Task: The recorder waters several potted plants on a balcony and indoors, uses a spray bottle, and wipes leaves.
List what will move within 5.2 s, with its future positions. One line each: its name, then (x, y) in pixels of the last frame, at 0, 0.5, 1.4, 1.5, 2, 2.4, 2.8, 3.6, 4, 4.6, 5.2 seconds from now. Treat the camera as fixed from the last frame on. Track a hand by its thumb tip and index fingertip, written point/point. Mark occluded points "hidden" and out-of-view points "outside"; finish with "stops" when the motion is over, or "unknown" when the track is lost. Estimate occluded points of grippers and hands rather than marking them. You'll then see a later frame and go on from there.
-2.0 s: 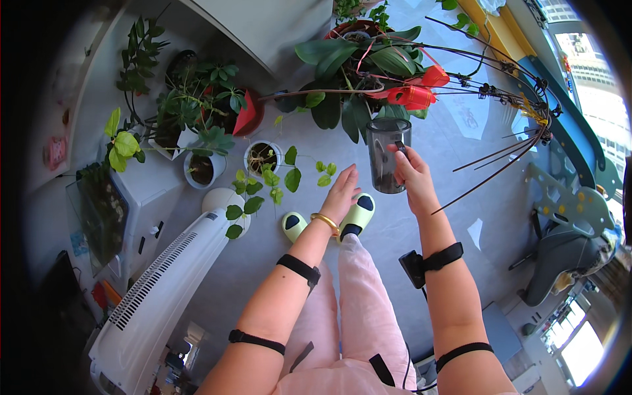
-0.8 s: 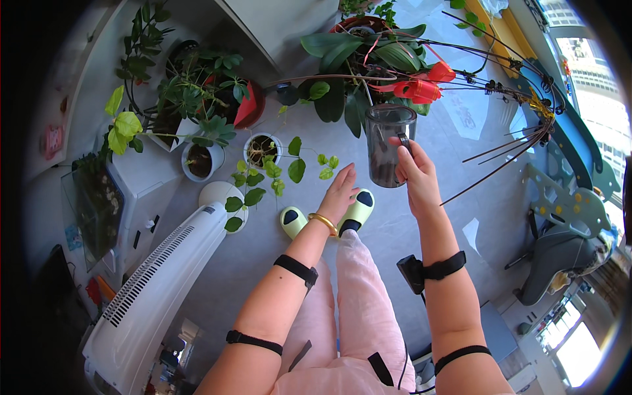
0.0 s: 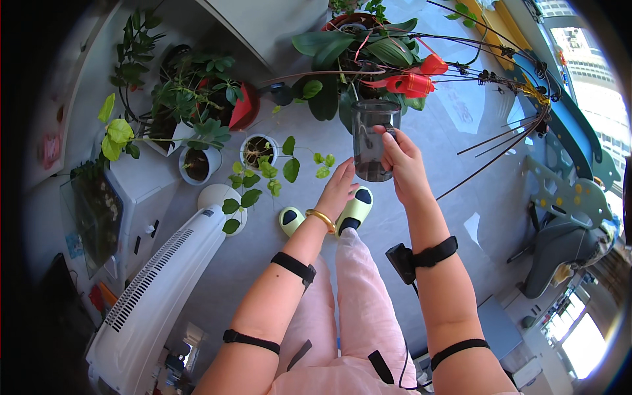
translucent gray watering can with thin metal spout: (374, 139) (369, 139) (370, 137) (371, 137) (369, 134) (368, 131) (370, 141) (386, 157) (397, 145) (423, 128) (424, 143)
left hand: (350, 163)/(351, 160) (348, 161)/(347, 158) (349, 159)/(348, 157) (349, 159)/(348, 156) (344, 149)/(344, 149) (339, 141)/(341, 144) (339, 154)/(343, 155) (357, 173)/(360, 171) (376, 161)/(375, 162) (380, 169)/(377, 170) (371, 178)/(370, 178)

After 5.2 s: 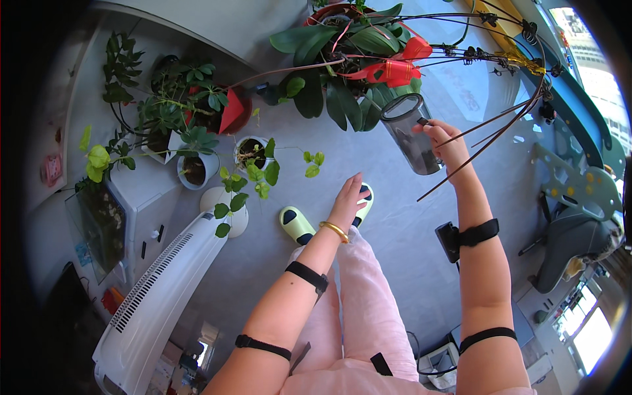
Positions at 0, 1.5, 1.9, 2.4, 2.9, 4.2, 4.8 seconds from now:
translucent gray watering can with thin metal spout: (413, 134) (390, 163) (379, 163) (355, 163) (354, 151) (361, 131) (364, 119)
right hand: (428, 128)/(417, 131) (406, 159)/(395, 156) (391, 157)/(381, 154) (364, 152)/(356, 147) (362, 140)/(355, 135) (371, 125)/(363, 119) (377, 114)/(367, 111)

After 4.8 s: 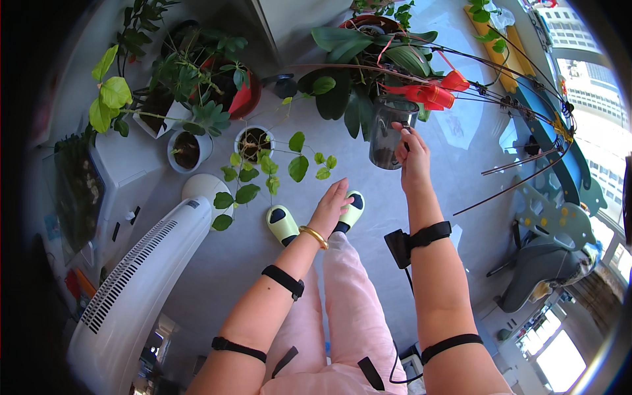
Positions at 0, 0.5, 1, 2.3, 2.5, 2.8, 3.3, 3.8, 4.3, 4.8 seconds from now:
translucent gray watering can with thin metal spout: (392, 132) (388, 125) (396, 141) (380, 125) (380, 124) (381, 126) (378, 130) (380, 134) (387, 129) (388, 124)
left hand: (343, 181)/(346, 181) (335, 188)/(340, 186) (335, 190)/(340, 187) (321, 191)/(330, 189) (316, 193)/(326, 191) (314, 194)/(324, 192) (315, 197)/(324, 195) (323, 197)/(330, 195) (332, 202)/(338, 200) (333, 204)/(337, 202)
right hand: (406, 131)/(396, 125) (404, 123)/(394, 118) (412, 137)/(402, 130) (398, 113)/(390, 109) (395, 111)/(387, 107) (396, 113)/(387, 109) (396, 117)/(388, 113) (396, 124)/(388, 119) (402, 127)/(392, 120) (403, 120)/(393, 113)

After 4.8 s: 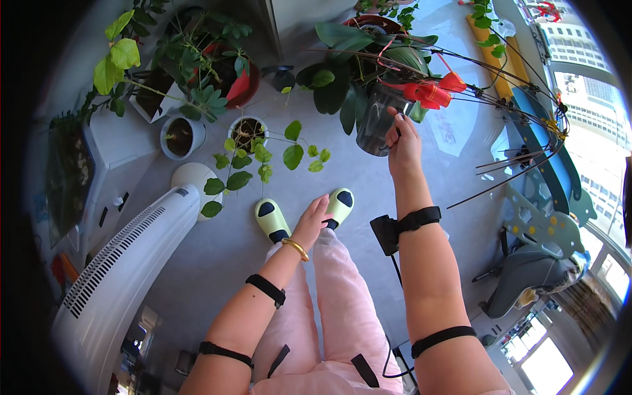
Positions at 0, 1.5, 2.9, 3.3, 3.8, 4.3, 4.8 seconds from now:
translucent gray watering can with thin metal spout: (383, 119) (405, 143) (401, 128) (401, 127) (397, 118) (393, 112) (390, 113)
right hand: (399, 116)/(389, 110) (415, 149)/(403, 140) (410, 127)/(397, 122) (411, 124)/(399, 120) (409, 108)/(397, 104) (406, 101)/(395, 99) (403, 104)/(391, 98)

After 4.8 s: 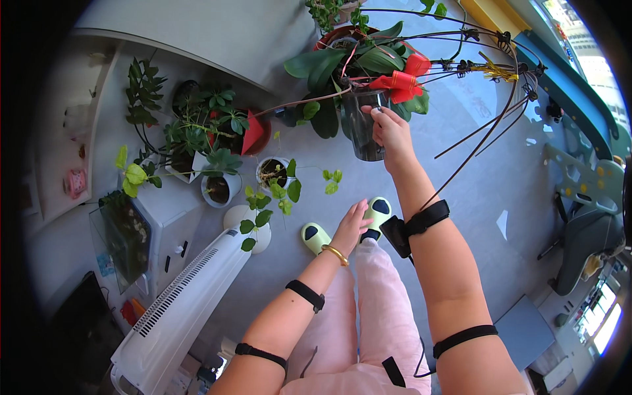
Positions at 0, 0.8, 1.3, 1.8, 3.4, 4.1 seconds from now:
translucent gray watering can with thin metal spout: (367, 124) (378, 127) (371, 122) (366, 123) (353, 124) (358, 115)
right hand: (376, 111)/(365, 109) (387, 119)/(376, 116) (377, 109)/(368, 105) (378, 109)/(369, 106) (367, 108)/(359, 104) (368, 107)/(359, 101)

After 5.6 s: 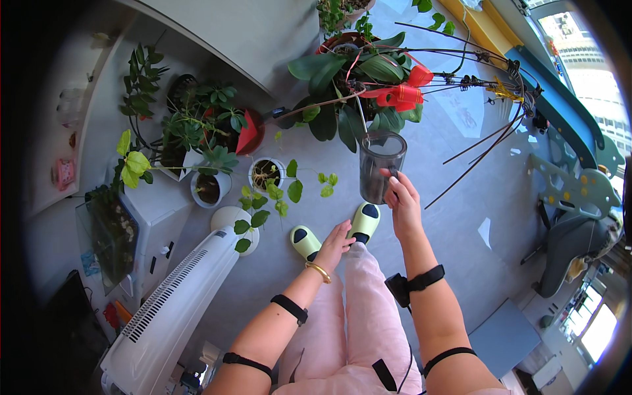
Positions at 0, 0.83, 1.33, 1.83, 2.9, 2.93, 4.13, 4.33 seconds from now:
translucent gray watering can with thin metal spout: (380, 167) (389, 178) (387, 179) (384, 177) (384, 175) (384, 175) (385, 185) (389, 183)
left hand: (343, 223)/(348, 222) (346, 225)/(351, 223) (342, 225)/(348, 223) (338, 227)/(345, 223) (345, 211)/(351, 209) (346, 210)/(351, 208) (378, 182)/(366, 171) (378, 190)/(368, 171)
right hand: (394, 180)/(384, 171) (400, 184)/(390, 178) (397, 184)/(388, 177) (396, 180)/(387, 173) (393, 185)/(383, 178) (393, 185)/(383, 178) (395, 213)/(387, 208) (398, 215)/(392, 212)

